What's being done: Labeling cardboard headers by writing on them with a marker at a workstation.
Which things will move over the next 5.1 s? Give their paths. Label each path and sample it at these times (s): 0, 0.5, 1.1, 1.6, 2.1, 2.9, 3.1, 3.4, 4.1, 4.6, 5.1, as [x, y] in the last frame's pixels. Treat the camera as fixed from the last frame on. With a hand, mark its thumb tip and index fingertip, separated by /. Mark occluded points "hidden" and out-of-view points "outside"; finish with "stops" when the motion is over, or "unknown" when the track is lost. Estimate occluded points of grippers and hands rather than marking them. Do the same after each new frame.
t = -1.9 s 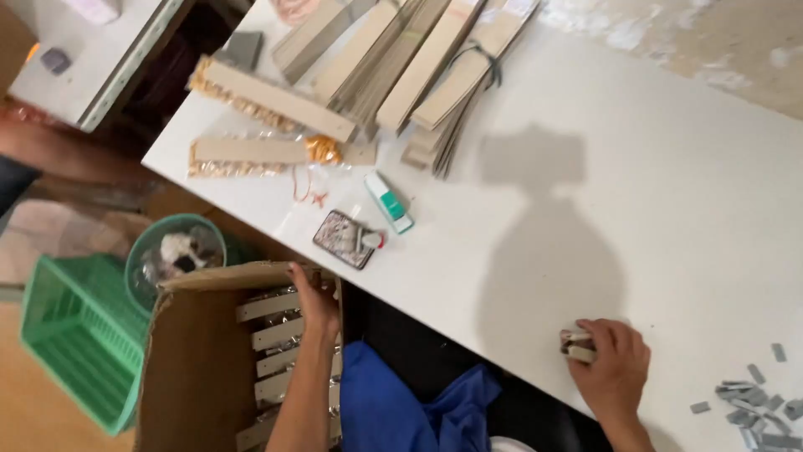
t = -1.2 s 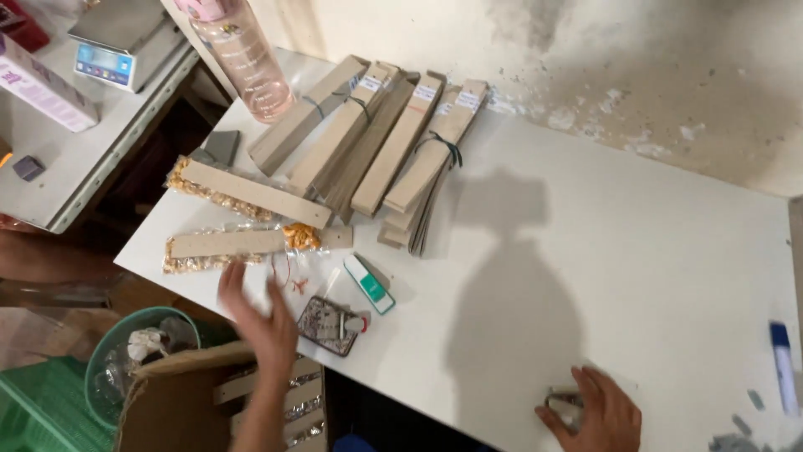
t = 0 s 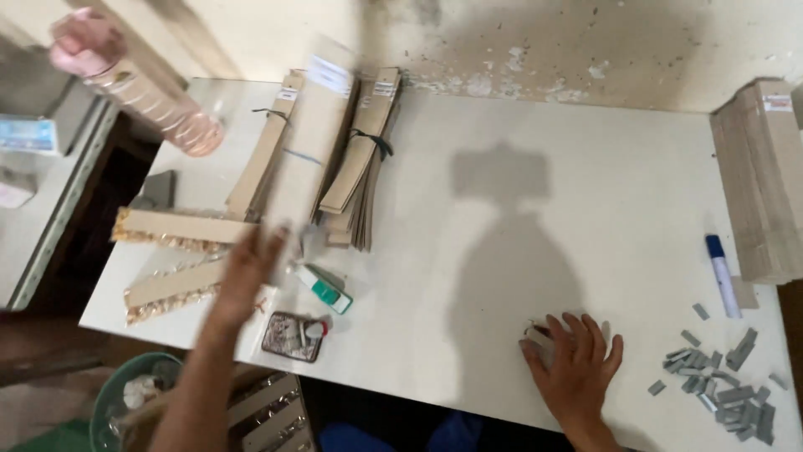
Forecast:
beige metal stapler: [540, 334] [540, 334] [540, 334] [540, 334] [540, 334] [621, 318] stops
bundle of cardboard header strips: [305, 153] [488, 392] [478, 409] [423, 335] [428, 352] [437, 351] stops
blue rubber band: [301, 156] [467, 366] [463, 381] outside [402, 382] [318, 249] stops
red-handled date stamp: [310, 330] [310, 330] [310, 330] [310, 330] [310, 330] [310, 330] [315, 329] [353, 337] [593, 397] [632, 399] [623, 423]
ink pad tin: [291, 336] [291, 336] [291, 336] [291, 336] [291, 336] [291, 336] [291, 336] [291, 336] [304, 339] [520, 404] [570, 382]
left hand: [284, 230]/[269, 221] [459, 393]/[446, 343] [471, 356]/[476, 330] [399, 280]/[411, 271] [481, 348]/[470, 309] [384, 333]/[371, 303] [311, 355]/[302, 328] [356, 366]/[353, 338] [298, 365]/[311, 316] [503, 425]/[533, 379] [607, 348]/[632, 340]
right hand: [527, 342]/[552, 322] [491, 371]/[478, 332] [491, 403]/[491, 399] outside [492, 293]/[491, 268] [558, 355]/[568, 330] [536, 352]/[545, 326] [497, 391]/[504, 358] [620, 404]/[608, 391] [664, 414]/[654, 396] [634, 433]/[635, 399]

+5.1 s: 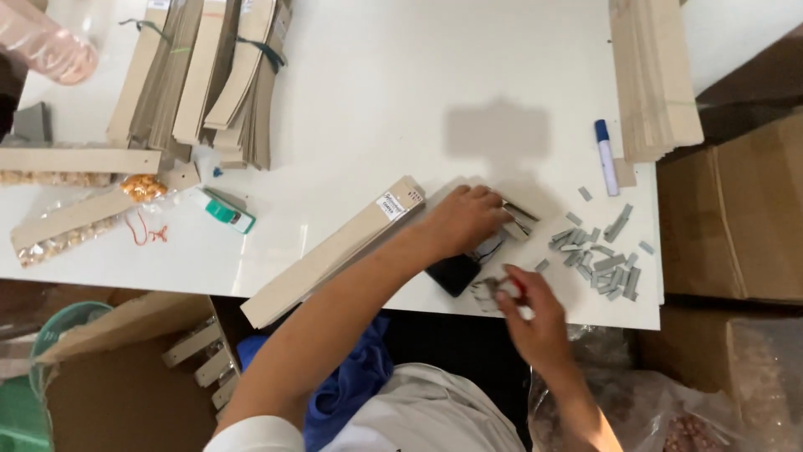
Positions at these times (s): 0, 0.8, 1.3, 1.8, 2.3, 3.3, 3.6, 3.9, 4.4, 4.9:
bundle of cardboard header strips: [335, 251] [353, 255] [360, 259] [362, 259] [356, 261] [354, 257] [357, 258] [357, 258] [356, 255] [362, 259]
red-handled date stamp: [499, 291] [426, 272] [445, 264] [445, 260] [437, 227] [451, 245] [434, 218] [451, 257] [455, 255] [432, 220]
ink pad tin: [462, 266] [390, 256] stops
labeled cardboard strip: hidden hidden hidden hidden hidden hidden hidden [353, 228] [330, 218] hidden
left hand: [492, 230]/[515, 219] [385, 258]/[383, 225] [393, 258]/[385, 221] [391, 264]/[373, 231] [391, 261]/[372, 232] [368, 230]/[338, 193] [384, 261]/[365, 231] [366, 237]/[350, 208] [384, 255]/[363, 227] [385, 264]/[363, 233]
right hand: [501, 294]/[505, 267] [417, 275]/[416, 259] [436, 262]/[440, 249] [434, 255]/[441, 250] [422, 227]/[429, 216] [432, 239]/[444, 234] [418, 215]/[425, 205] [433, 254]/[445, 250] [437, 256]/[449, 246] [417, 218]/[425, 209]

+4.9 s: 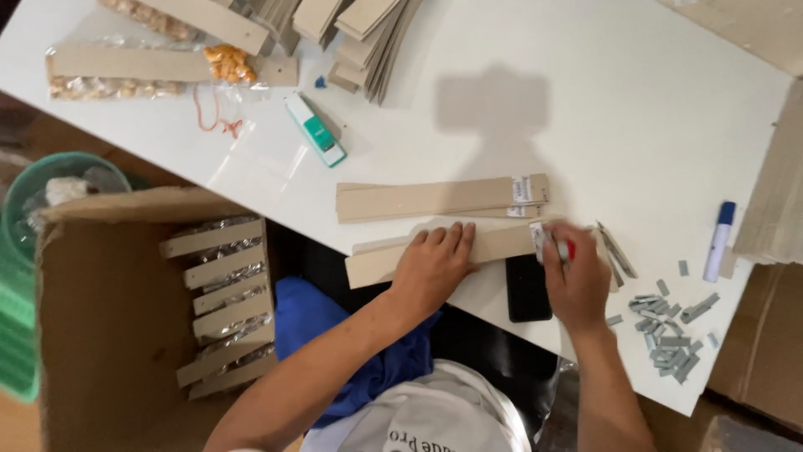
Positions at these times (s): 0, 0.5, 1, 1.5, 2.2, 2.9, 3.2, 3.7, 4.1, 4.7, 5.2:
red-handled date stamp: [558, 247] [549, 240] [561, 286] [565, 270] [562, 261] [551, 239] [576, 274] [548, 231] [560, 285] [562, 251] [557, 277]
left hand: [475, 266]/[470, 226] [478, 265]/[474, 218] [477, 262]/[470, 226] [476, 251]/[477, 204] [472, 231]/[468, 187] [480, 241]/[473, 189] [476, 262]/[471, 225] [474, 261]/[472, 226] [477, 260]/[471, 224] [471, 249]/[470, 203] [474, 242]/[471, 203]
right hand: [545, 240]/[559, 235] [534, 234]/[548, 231] [552, 280]/[563, 278] [545, 259]/[562, 258] [550, 253]/[561, 253] [540, 234]/[549, 230] [563, 265]/[575, 263] [535, 225]/[545, 226] [551, 278]/[561, 277] [546, 239]/[558, 239] [546, 269]/[556, 269]

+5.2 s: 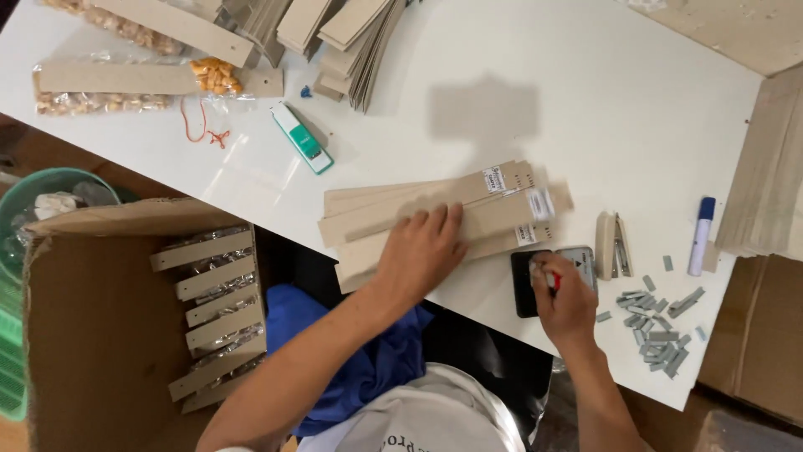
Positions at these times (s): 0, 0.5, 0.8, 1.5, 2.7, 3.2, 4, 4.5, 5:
red-handled date stamp: [546, 276] [550, 274] [527, 232] [532, 231] [531, 228] [536, 237] [541, 236] [525, 224] [547, 278]
labeled cardboard strip: [457, 226] [431, 200] hidden hidden hidden hidden hidden hidden hidden
left hand: [462, 244]/[457, 205] [461, 260]/[455, 223] [462, 238]/[453, 191] [462, 266]/[455, 227] [465, 264]/[457, 221] [465, 243]/[460, 197] [457, 265]/[455, 226] [459, 260]/[454, 213] [461, 222]/[456, 181]
right hand: [535, 269]/[544, 268] [543, 267]/[552, 267] [516, 227]/[525, 226] [522, 226]/[531, 225] [521, 224]/[530, 224] [522, 232]/[533, 232] [528, 230]/[539, 229] [515, 218]/[524, 220] [536, 273]/[546, 275]

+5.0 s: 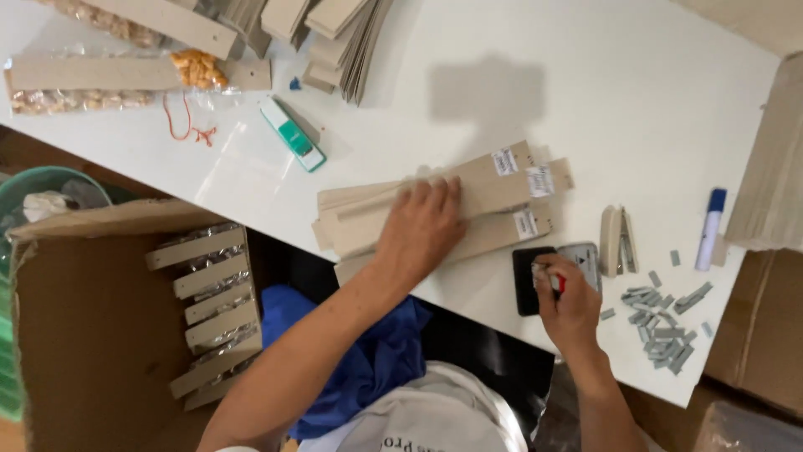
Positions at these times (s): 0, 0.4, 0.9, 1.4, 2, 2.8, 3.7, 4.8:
red-handled date stamp: [551, 279] [549, 243] [537, 223] [537, 233] [544, 242] [534, 229] [545, 283] [558, 251]
labeled cardboard strip: [457, 203] [437, 194] hidden hidden hidden hidden hidden hidden
left hand: [461, 222]/[456, 179] [455, 262]/[448, 224] [460, 260]/[449, 222] [462, 237]/[454, 187] [464, 227]/[452, 180] [452, 266]/[451, 224] [454, 255]/[447, 214] [455, 253]/[452, 218]
right hand: [540, 273]/[550, 275] [532, 234]/[544, 232] [523, 215]/[533, 216] [525, 226]/[534, 229] [527, 231]/[538, 230] [523, 226]/[532, 225] [534, 276]/[542, 280] [540, 240]/[555, 234]

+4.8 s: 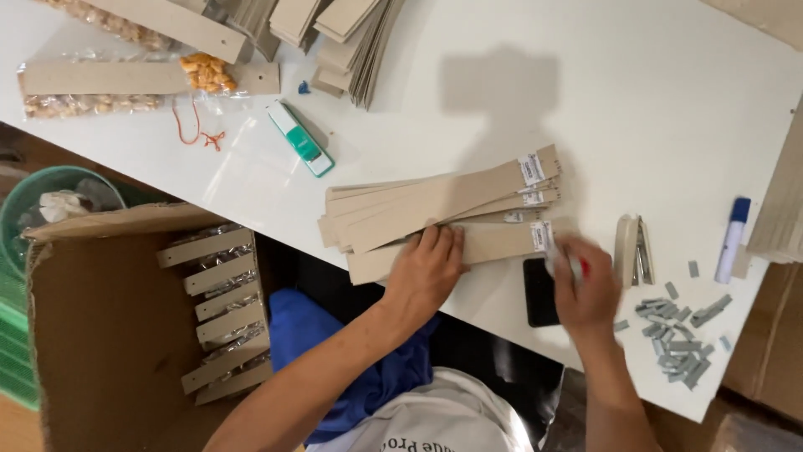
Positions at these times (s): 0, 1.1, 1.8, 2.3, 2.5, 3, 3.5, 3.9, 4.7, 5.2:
red-handled date stamp: [571, 264] [552, 232] [551, 229] [567, 299] [564, 292] [552, 240] [546, 241] [557, 284] [548, 238] [557, 247]
labeled cardboard strip: hidden hidden hidden hidden [467, 235] [444, 199] hidden hidden hidden hidden
left hand: [464, 262]/[462, 228] [468, 264]/[463, 228] [462, 266]/[458, 230] [463, 271]/[459, 237] [464, 252]/[460, 216] [459, 273]/[458, 238] [470, 271]/[464, 223] [472, 245]/[458, 208] [472, 265]/[465, 222] [467, 242]/[462, 196]
right hand: [552, 252]/[568, 246] [542, 226]/[551, 225] [540, 220]/[550, 221] [559, 293]/[567, 293] [552, 287]/[560, 289] [541, 235]/[551, 235] [538, 233]/[546, 235] [547, 276]/[558, 278] [540, 229]/[548, 229] [546, 239]/[556, 239]

